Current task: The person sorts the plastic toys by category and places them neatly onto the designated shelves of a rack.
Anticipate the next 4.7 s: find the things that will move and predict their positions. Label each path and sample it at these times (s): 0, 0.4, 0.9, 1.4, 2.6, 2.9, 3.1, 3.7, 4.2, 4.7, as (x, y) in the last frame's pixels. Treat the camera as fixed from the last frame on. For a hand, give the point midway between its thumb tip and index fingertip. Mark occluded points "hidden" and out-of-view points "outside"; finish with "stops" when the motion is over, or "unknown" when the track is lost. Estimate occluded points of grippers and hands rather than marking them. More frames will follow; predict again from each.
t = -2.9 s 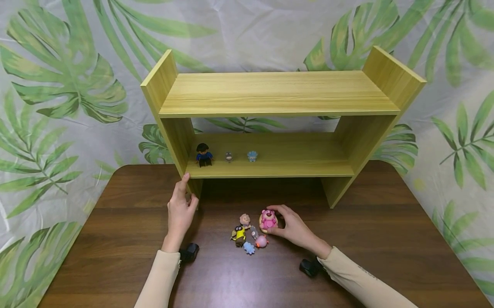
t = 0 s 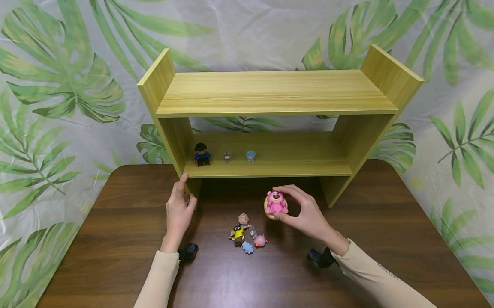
pink bear figurine on round base: (276, 204) (276, 199) (279, 192) (282, 182) (281, 161) (281, 158) (280, 156) stops
right hand: (277, 202) (278, 196) (281, 190) (284, 180) (283, 159) (282, 156) (281, 154) (280, 150) stops

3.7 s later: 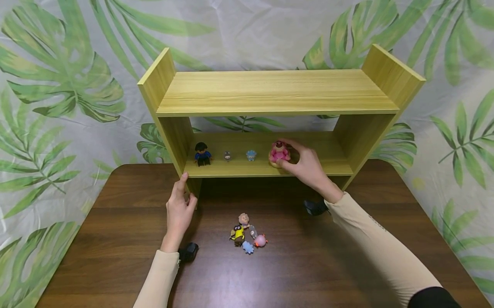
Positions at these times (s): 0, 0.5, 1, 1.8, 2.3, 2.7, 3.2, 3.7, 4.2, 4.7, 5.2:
right hand: (281, 150) (280, 149) (280, 149) (280, 149) (285, 148) (290, 154) (293, 165) (288, 179) (278, 198) (269, 214) (261, 232)

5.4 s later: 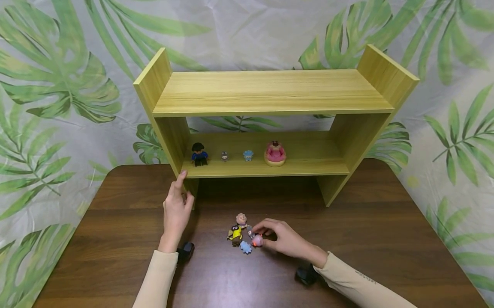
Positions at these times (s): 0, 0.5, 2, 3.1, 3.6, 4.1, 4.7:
small round pink figurine: (258, 241) (257, 242) (264, 232) (283, 217) (289, 213) (294, 206) (299, 198)
right hand: (258, 235) (259, 240) (263, 230) (281, 214) (288, 210) (293, 203) (298, 195)

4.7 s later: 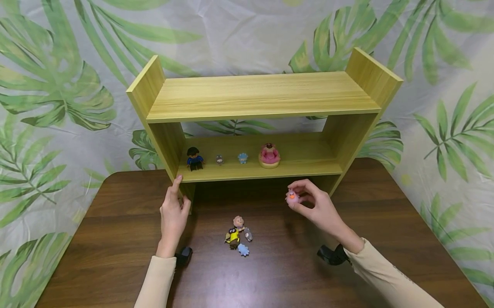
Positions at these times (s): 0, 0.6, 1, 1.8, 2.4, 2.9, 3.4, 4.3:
small round pink figurine: (293, 198) (296, 188) (298, 184) (304, 168) (305, 161) (306, 158) stops
right hand: (292, 195) (296, 186) (299, 182) (305, 167) (306, 159) (307, 156) (306, 154) (313, 153)

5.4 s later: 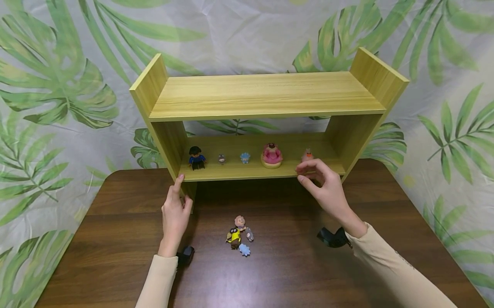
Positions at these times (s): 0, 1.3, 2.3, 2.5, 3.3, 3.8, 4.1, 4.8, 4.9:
gray and white animal figurine: (249, 235) (249, 235) (249, 235) (249, 235) (249, 235) (251, 234) (252, 230) (255, 217) (255, 215)
right hand: (301, 172) (272, 206) (256, 225) (254, 229) (250, 234) (253, 232) (253, 229) (255, 217) (256, 215)

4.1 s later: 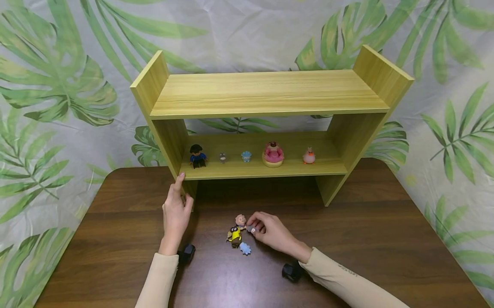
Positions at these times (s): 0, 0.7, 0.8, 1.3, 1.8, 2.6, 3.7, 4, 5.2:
gray and white animal figurine: (253, 229) (256, 216) (256, 214) (256, 208) (255, 201) (253, 188) (245, 171) (241, 165) (225, 141)
right hand: (254, 228) (256, 216) (257, 214) (257, 207) (256, 199) (254, 185) (245, 169) (241, 163) (227, 138)

